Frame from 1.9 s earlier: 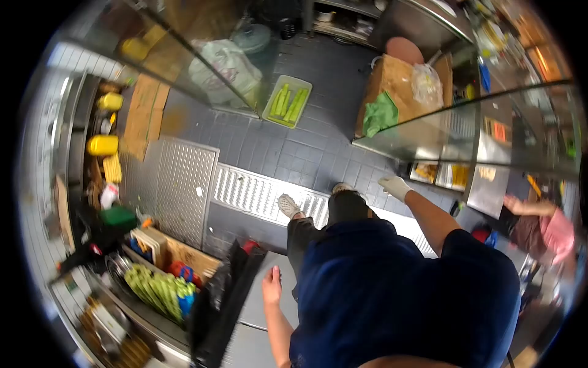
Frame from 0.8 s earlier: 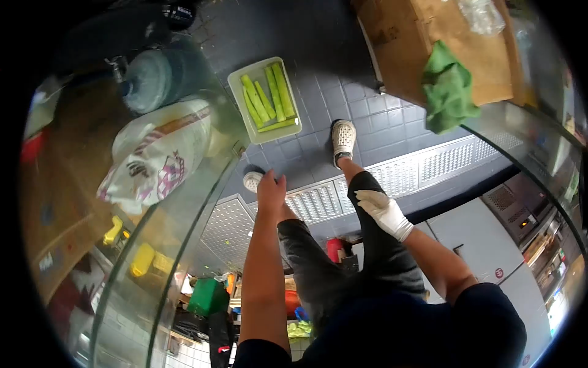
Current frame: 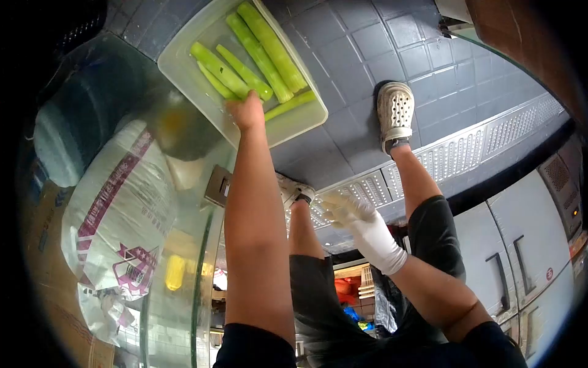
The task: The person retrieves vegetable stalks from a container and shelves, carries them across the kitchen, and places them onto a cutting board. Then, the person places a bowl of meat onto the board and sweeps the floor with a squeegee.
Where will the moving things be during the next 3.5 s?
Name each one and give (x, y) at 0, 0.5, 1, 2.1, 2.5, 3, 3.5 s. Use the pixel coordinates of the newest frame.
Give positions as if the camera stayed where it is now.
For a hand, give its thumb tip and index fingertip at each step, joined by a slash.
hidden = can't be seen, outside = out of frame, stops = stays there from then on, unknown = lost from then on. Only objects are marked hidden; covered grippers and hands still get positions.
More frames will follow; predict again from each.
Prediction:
bunch of peeled green stalks: (228, 73) (220, 66) (222, 73) (228, 109) (280, 90) (303, 85) (293, 118)
thin peeled green stalk: (288, 106) (288, 106) (288, 106) (288, 106) (288, 106) (287, 110) (263, 138)
left hand: (252, 90)/(235, 93) (251, 86)/(205, 89) (250, 88)/(213, 88) (278, 154)/(234, 129) (250, 144)/(238, 135) (266, 119)/(261, 117) (263, 160)/(257, 168)
right hand: (335, 212)/(328, 199) (333, 206)/(324, 192) (332, 207)/(324, 191) (217, 131)/(224, 127) (282, 102)/(262, 105) (313, 80)/(272, 95) (299, 133)/(266, 134)

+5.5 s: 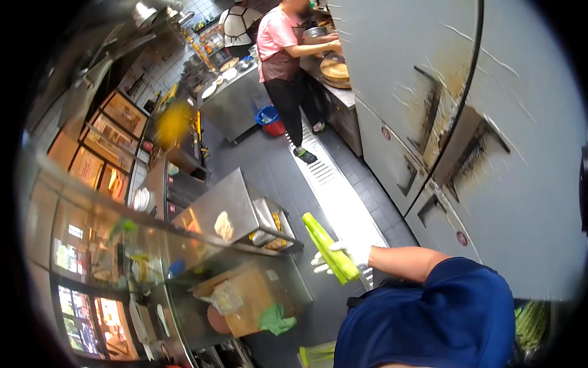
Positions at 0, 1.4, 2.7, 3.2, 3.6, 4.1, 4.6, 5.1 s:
bunch of peeled green stalks: (331, 248) (332, 83) (345, 54) (339, 50) (343, 47) (343, 47) (343, 47) hidden
thin peeled green stalk: hidden hidden (288, 75) (282, 81) (284, 79) (270, 105) (317, 215) (360, 298)
left hand: (310, 357)/(310, 357) (273, 124)/(272, 127) (281, 82)/(282, 84) (277, 90)/(278, 91) (280, 89)/(281, 90) (277, 120)/(280, 124) (326, 224)/(335, 223) (374, 298)/(375, 296)
right hand: (333, 235)/(318, 246) (316, 65)/(315, 68) (336, 36)/(337, 40) (342, 36)/(342, 38) (341, 22)/(341, 23) (296, 25)/(296, 22) (267, 98)/(267, 101) (283, 179)/(284, 181)

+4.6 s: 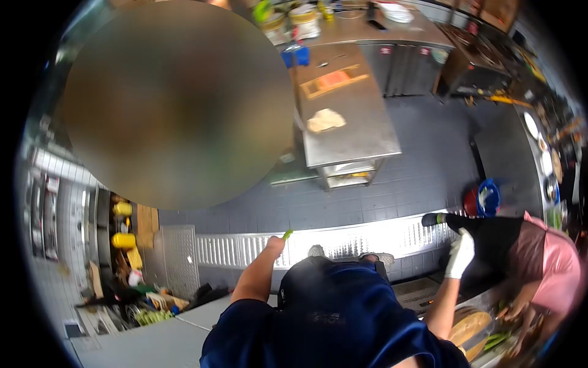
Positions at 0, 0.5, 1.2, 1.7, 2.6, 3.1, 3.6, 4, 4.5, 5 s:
thin peeled green stalk: (287, 236) (212, 239) (222, 178) (222, 178) (222, 178) (222, 178) (222, 178) (222, 178) hidden hidden
left hand: (286, 238)/(283, 247) (211, 247)/(211, 248) (212, 288)/(214, 288) (203, 284)/(206, 286) (177, 288)/(178, 288) (180, 289)/(182, 291) (178, 290)/(179, 292) (133, 298)/(133, 301) (108, 314)/(115, 321) (124, 317)/(127, 320)
right hand: (465, 236)/(462, 232) (339, 216)/(339, 215) (289, 194)/(290, 190) (217, 176)/(222, 178) (202, 207)/(207, 207) (205, 200)/(205, 199) (188, 203)/(190, 204) (170, 207)/(172, 207) (140, 214)/(141, 214) (137, 225)/(139, 225)

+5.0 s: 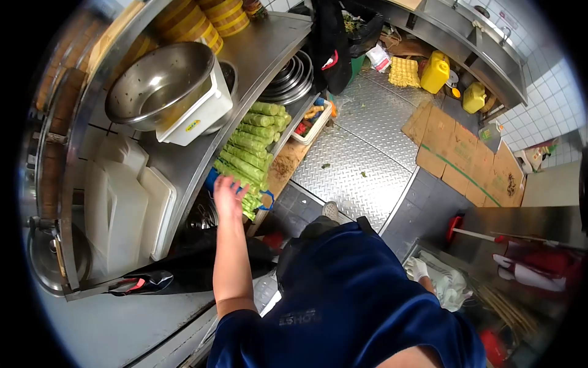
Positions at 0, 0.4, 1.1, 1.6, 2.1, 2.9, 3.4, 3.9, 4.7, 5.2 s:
unpeeled celtuce stalk: (238, 177) (238, 177) (238, 177) (233, 168) (274, 181) (323, 148) (316, 150) (332, 143) (366, 135) (472, 122)
unpeeled celtuce stalk: hidden hidden hidden hidden hidden (234, 164) (296, 184) (328, 151) (356, 145) (458, 121)
unpeeled celtuce stalk: hidden hidden hidden hidden hidden (248, 162) (248, 162) (248, 162) (255, 172) (318, 202)
left hand: (230, 178)/(227, 175) (261, 188)/(262, 190) (263, 208)/(261, 209) (254, 179)/(248, 186) (321, 213)/(314, 208) (250, 176)/(243, 175) (317, 230)/(309, 217) (287, 190)/(279, 189) (278, 214)/(278, 208) (301, 287)/(299, 278)
right hand: (410, 258)/(408, 259) (418, 244)/(416, 245) (442, 227)/(439, 228) (407, 198)/(406, 198) (306, 184)/(301, 181) (337, 169)/(324, 173) (318, 165)/(308, 169) (346, 142)/(325, 147) (373, 133)/(357, 140) (477, 118)/(457, 115)

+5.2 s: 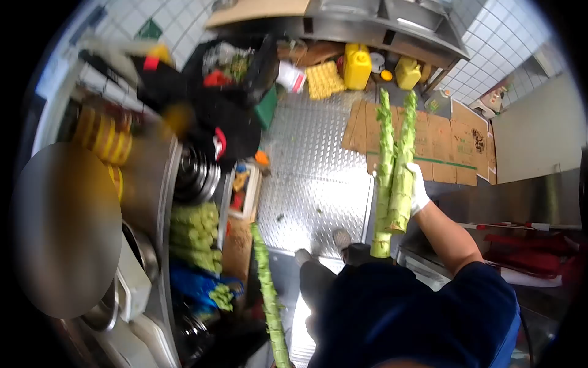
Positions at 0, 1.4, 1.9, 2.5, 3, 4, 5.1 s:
unpeeled celtuce stalk: (403, 166) (310, 3) outside stops
unpeeled celtuce stalk: (384, 175) (300, 6) outside outside stops
unpeeled celtuce stalk: (270, 299) (259, 23) outside stops
pair of unpeeled celtuce stalks: hidden hidden hidden hidden (201, 261) (201, 261) (199, 278)
left hand: outside/(284, 359) (264, 28)/(262, 29) outside/(254, 1) (300, 148)/(297, 163) (327, 197)/(324, 208) (235, 266)/(235, 275) (211, 289)/(206, 283)
right hand: (409, 162)/(381, 164) outside/(298, 1) outside outside (270, 78)/(252, 78) (250, 190)/(241, 193) (230, 258)/(227, 257)

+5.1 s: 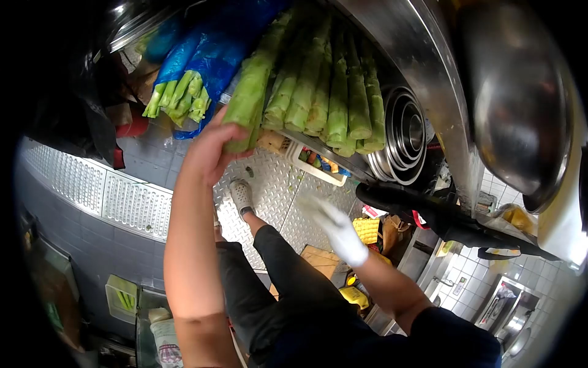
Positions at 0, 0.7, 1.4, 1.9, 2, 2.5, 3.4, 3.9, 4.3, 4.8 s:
pair of unpeeled celtuce stalks: (257, 81) (253, 207) (354, 271) (390, 298) (397, 306) (402, 338) (408, 334) (448, 283) (466, 236) (461, 231)
unpeeled celtuce stalk: (287, 83) (287, 83) (306, 80) (268, 169) (243, 229) (315, 262) (437, 262) (449, 234) (462, 208) (462, 208)
left hand: (242, 134)/(246, 103) (266, 319)/(223, 285) (317, 107)/(294, 85) (283, 236)/(271, 224) (259, 295)/(247, 289) (283, 323)/(279, 304) (439, 291)/(440, 284) (457, 256)/(458, 252) (471, 223)/(472, 215) (468, 198)/(470, 193)
right hand: (312, 217)/(304, 198) (273, 270)/(242, 238) (365, 313)/(341, 288) (392, 323)/(379, 303) (399, 327)/(388, 310) (403, 350)/(398, 337) (411, 340)/(406, 331) (452, 290)/(448, 282) (465, 242)/(467, 243) (461, 238)/(461, 240)

